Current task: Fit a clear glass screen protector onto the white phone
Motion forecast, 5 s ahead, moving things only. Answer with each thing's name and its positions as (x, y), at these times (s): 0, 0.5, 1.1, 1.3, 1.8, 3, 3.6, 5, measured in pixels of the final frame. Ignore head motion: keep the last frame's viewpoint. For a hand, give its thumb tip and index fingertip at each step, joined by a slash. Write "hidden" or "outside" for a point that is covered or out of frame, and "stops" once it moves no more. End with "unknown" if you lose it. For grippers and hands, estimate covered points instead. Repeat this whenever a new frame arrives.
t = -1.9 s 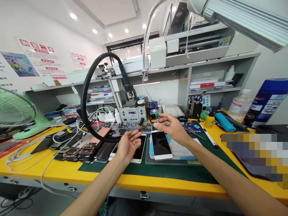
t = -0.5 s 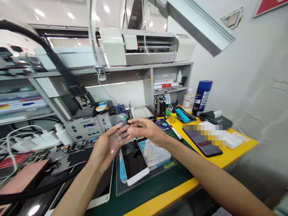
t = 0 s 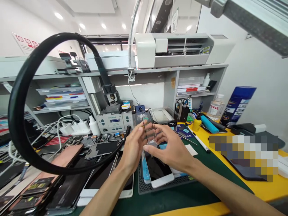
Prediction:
black-bordered glass screen protector: (150, 127) (148, 133) (148, 133) (148, 133) (148, 134) (149, 135) (147, 139) (151, 154)
clear backing film: (144, 128) (144, 130) (143, 127) (143, 127) (144, 127) (148, 133) (147, 139) hidden
left hand: (143, 125)/(146, 120) (141, 127)/(143, 118) (137, 127)/(140, 117) (137, 128)/(140, 117) (138, 128)/(140, 118) (137, 125)/(144, 121) (138, 124)/(140, 124) (147, 130)/(149, 134)
right hand: (146, 147)/(151, 125) (144, 151)/(149, 124) (144, 151)/(149, 125) (144, 151)/(148, 125) (144, 152)/(149, 126) (145, 151)/(149, 127) (147, 146)/(152, 125) (147, 142)/(149, 152)

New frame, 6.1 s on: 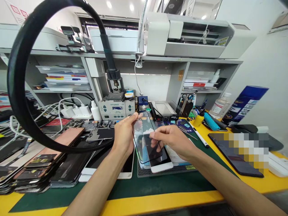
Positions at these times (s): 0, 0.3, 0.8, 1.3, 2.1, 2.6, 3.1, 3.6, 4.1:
black-bordered glass screen protector: (147, 137) (144, 134) (139, 131) (135, 129) (146, 109) (149, 104) (151, 102) (153, 102) (146, 108)
left hand: (140, 112)/(140, 115) (134, 111)/(135, 112) (127, 111)/(129, 110) (124, 110)/(125, 110) (150, 116)/(152, 118) (156, 119)/(159, 123) (149, 115)/(151, 118) (141, 111)/(147, 117) (156, 122)/(153, 119)
right hand: (148, 134)/(152, 142) (149, 134)/(152, 143) (148, 138)/(150, 144) (147, 139)/(150, 146) (156, 124)/(155, 128) (157, 122)/(155, 124) (159, 121)/(158, 124) (160, 120)/(160, 124) (156, 124)/(156, 128)

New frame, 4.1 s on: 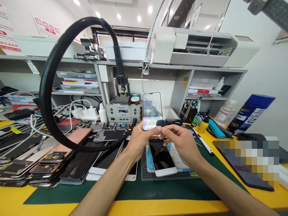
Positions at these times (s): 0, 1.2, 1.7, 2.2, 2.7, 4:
black-bordered glass screen protector: (153, 112) (150, 116) (152, 119) (157, 121) (157, 121) (155, 119)
left hand: (162, 127)/(158, 123) (146, 113)/(145, 122) (154, 121)/(153, 123) (157, 123)/(155, 125) (157, 124)/(148, 128) (160, 124)/(156, 122)
right hand: (161, 128)/(161, 132) (158, 134)/(159, 140) (160, 134)/(162, 137) (161, 129)/(163, 135) stops

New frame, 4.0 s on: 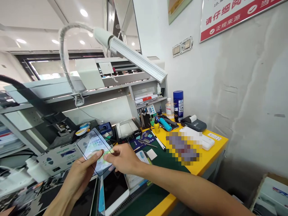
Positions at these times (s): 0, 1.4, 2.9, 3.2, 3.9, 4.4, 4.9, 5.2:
black-bordered glass screen protector: (96, 151) (92, 154) (90, 157) (87, 157) (83, 164) stops
left hand: (103, 154)/(103, 152) (52, 154)/(60, 160) (57, 153)/(62, 156) (83, 163)/(92, 155) (60, 155)/(64, 159) (70, 156)/(71, 160) (61, 154)/(65, 168) (39, 154)/(62, 160)
right hand: (104, 159)/(111, 162) (97, 157)/(106, 163) (95, 165)/(103, 170) (91, 166)/(99, 170) (88, 174)/(98, 180) stops

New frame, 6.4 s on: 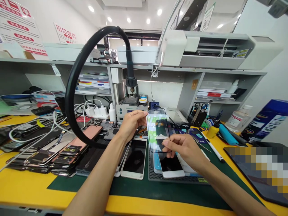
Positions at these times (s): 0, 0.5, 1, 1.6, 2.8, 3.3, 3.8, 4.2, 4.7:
black-bordered glass screen protector: (158, 130) (176, 117) (172, 124) (163, 131) (177, 117) (179, 115) (184, 113) (183, 110) (205, 100)
left hand: (149, 113)/(148, 117) (167, 135)/(165, 135) (161, 123)/(158, 129) (151, 113)/(151, 116) (168, 136)/(162, 138) (168, 135)/(162, 134) (166, 134)/(161, 134) (162, 131)/(156, 131) (159, 121)/(158, 125)
right hand: (163, 140)/(166, 150) (170, 129)/(168, 136) (166, 135)/(167, 144) (162, 141)/(167, 150) (174, 126)/(173, 132) (172, 126)/(169, 131) (168, 130)/(166, 134) (172, 128)/(168, 134) (182, 119)/(180, 122)

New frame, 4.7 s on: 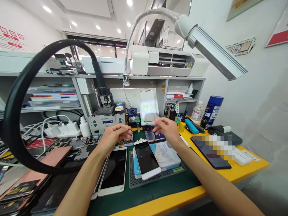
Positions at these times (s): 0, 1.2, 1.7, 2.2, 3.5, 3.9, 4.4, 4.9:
black-bordered glass screen protector: (149, 108) (149, 121) (148, 120) (150, 119) (149, 120) (149, 120) (149, 120) hidden
clear borderless protector sheet: hidden hidden hidden hidden (168, 114) (165, 113) (159, 105) (133, 110)
left hand: (132, 128)/(132, 131) (128, 128)/(129, 130) (129, 128)/(130, 130) (130, 129)/(130, 131) (132, 130)/(132, 133) (132, 130)/(132, 133) (132, 129)/(132, 132) (136, 126)/(136, 126)
right hand: (152, 122)/(152, 125) (159, 122)/(158, 121) (157, 121)/(157, 121) (156, 122)/(156, 122) (165, 120)/(167, 119) (166, 119)/(167, 117) (167, 111)/(167, 114) (153, 121)/(153, 123)

